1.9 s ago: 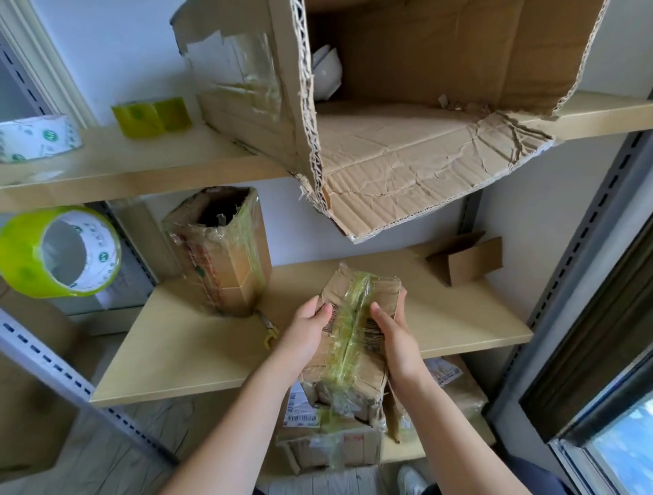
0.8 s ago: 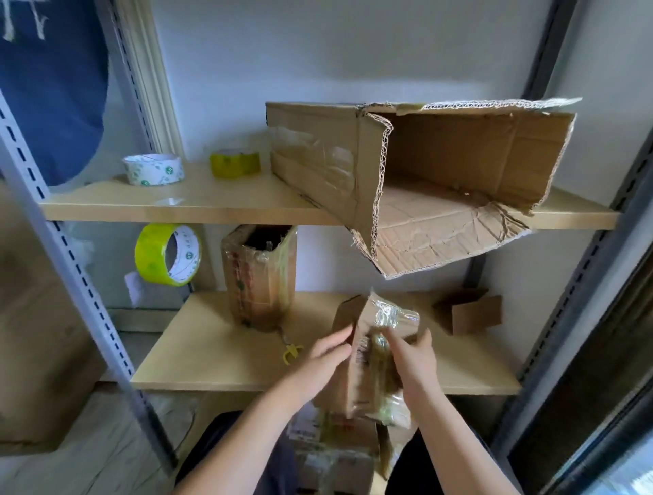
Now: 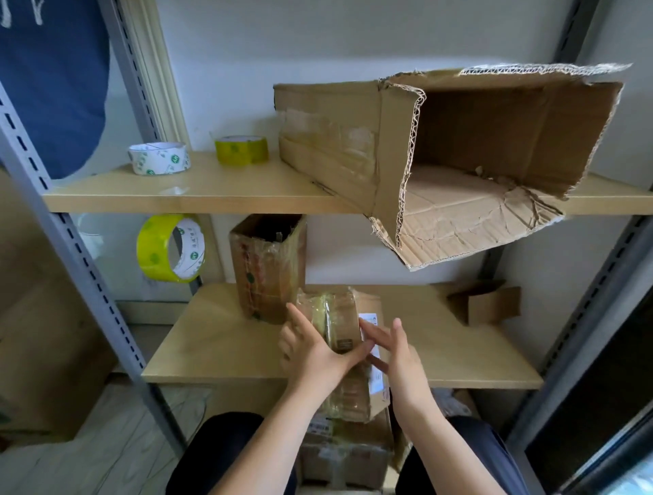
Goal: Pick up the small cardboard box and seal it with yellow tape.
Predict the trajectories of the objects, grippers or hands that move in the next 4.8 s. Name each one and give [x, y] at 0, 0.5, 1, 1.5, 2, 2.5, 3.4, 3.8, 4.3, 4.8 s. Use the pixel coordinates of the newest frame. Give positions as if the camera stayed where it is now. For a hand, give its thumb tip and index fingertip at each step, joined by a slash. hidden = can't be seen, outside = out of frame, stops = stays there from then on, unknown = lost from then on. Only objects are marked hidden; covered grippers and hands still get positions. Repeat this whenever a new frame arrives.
small taped cardboard box: [345, 352] [356, 348] [356, 346] [376, 328] stops
large yellow tape roll: [170, 248] [170, 248] [170, 248] [170, 248] [170, 248] [165, 256] [114, 236] [273, 335] [395, 375] [388, 391]
left hand: [375, 338]/[287, 302] [338, 326]/[326, 321] [347, 302]/[308, 309] [355, 309]/[345, 309] [109, 264]/[115, 258] [173, 210]/[179, 221] [138, 173]/[143, 184] [286, 298]/[295, 312] [402, 336]/[402, 329] [392, 367]/[394, 346]
right hand: [393, 320]/[355, 321] [367, 357]/[359, 362] [383, 341]/[382, 345] [398, 316]/[393, 315] [296, 251]/[287, 242] [201, 198]/[200, 225] [141, 161]/[145, 169] [284, 251]/[285, 257] [390, 286]/[390, 288] [382, 272]/[383, 271]

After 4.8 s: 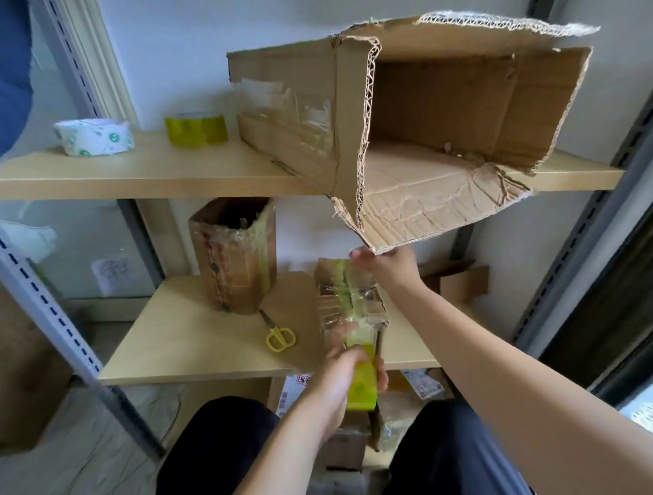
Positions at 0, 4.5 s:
large yellow tape roll: [361, 378] [354, 389]
left hand: [364, 354]/[366, 333] [349, 343]/[357, 352]
right hand: [352, 257]/[353, 256] [298, 322]/[330, 279]

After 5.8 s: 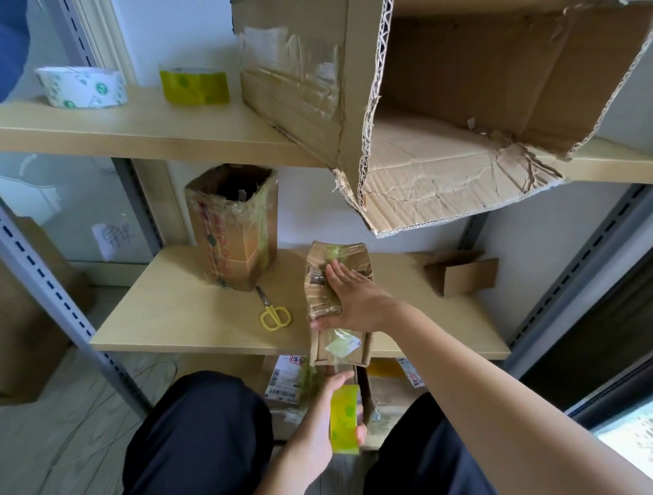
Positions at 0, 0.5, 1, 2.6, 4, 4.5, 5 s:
small taped cardboard box: [339, 301] [338, 300] [335, 303] [345, 281] hidden hidden [356, 294]
large yellow tape roll: [345, 418] [334, 394] [323, 398] [343, 366] [311, 375] [322, 365] [338, 373]
left hand: [346, 375]/[359, 379] [342, 362]/[341, 368] [331, 338]/[330, 356] [353, 318]/[357, 347] [325, 326]/[323, 348] [334, 310]/[338, 326] [345, 323]/[348, 340]
right hand: [309, 321]/[326, 260] [311, 329]/[325, 261] [313, 267]/[342, 257] [330, 276]/[347, 241] unknown

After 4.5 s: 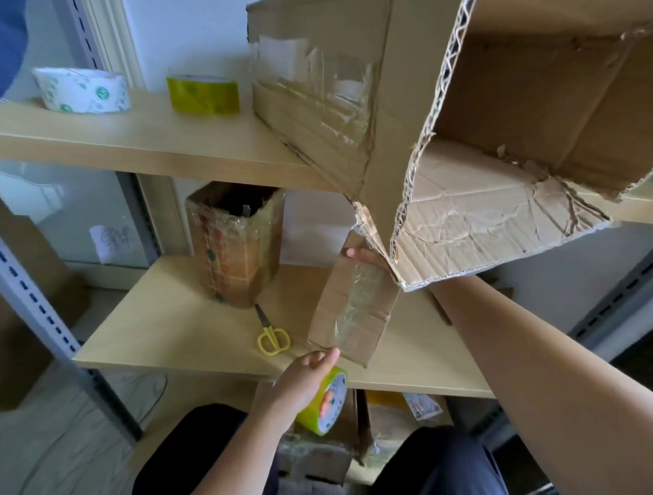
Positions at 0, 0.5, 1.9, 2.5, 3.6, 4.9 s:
small taped cardboard box: hidden [364, 323] [365, 329] [367, 358] [383, 316] hidden
large yellow tape roll: [323, 401] [341, 415] [338, 424] [341, 452] [356, 401] [341, 435]
left hand: [339, 340]/[342, 358] [352, 358]/[354, 377] [348, 385]/[342, 403] [347, 406]/[358, 414] [375, 350]/[377, 366] [340, 358]/[342, 406]

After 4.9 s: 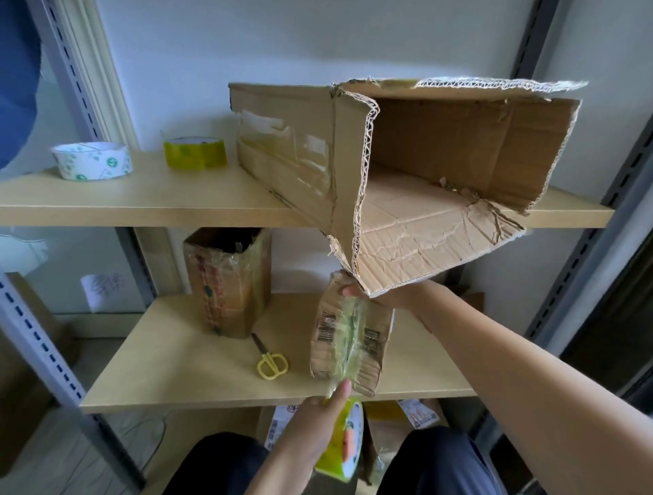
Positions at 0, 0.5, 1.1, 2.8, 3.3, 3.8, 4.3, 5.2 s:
small taped cardboard box: hidden hidden [368, 354] [365, 334] stops
large yellow tape roll: [341, 440] [333, 411] [348, 418] hidden hidden [367, 395] [365, 408] [361, 409]
yellow-handled scissors: [268, 359] [268, 359] [268, 359] [268, 359] [255, 357] [354, 304] [361, 309] [407, 368]
left hand: [333, 369]/[339, 415] [351, 354]/[345, 379] [353, 369]/[354, 386] unknown

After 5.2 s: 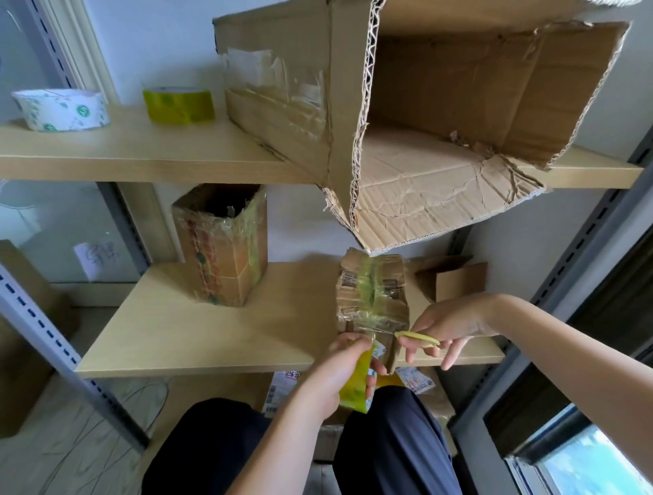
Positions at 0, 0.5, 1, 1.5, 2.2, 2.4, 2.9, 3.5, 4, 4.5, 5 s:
small taped cardboard box: [371, 306] [371, 306] [371, 306] [371, 306] [371, 306] [371, 306] [371, 306] [371, 306] [371, 306] [358, 307] [389, 324]
large yellow tape roll: [358, 376] [355, 379] [258, 402] [233, 402] [167, 360] [125, 308] [123, 239] [134, 233] [119, 231] stops
yellow-handled scissors: [406, 336] [406, 334] [314, 331] [271, 322] [283, 329] stops
left hand: [369, 340]/[371, 341] [362, 342]/[362, 342] [262, 363]/[267, 365] [217, 377]/[235, 371] [149, 321]/[172, 315] [104, 264]/[127, 255] [84, 169]/[95, 196] [100, 159]/[132, 196] [203, 301]/[214, 292] [333, 284]/[327, 274] [359, 285]/[349, 299]
right hand: [394, 342]/[405, 361] [398, 342]/[412, 358] [322, 344]/[325, 354] [287, 321]/[278, 319] [164, 303]/[163, 288] [145, 240]/[135, 241] [113, 126]/[104, 136] [99, 138]/[132, 103] [314, 303]/[311, 272] [340, 312]/[342, 289] [385, 283]/[408, 279]

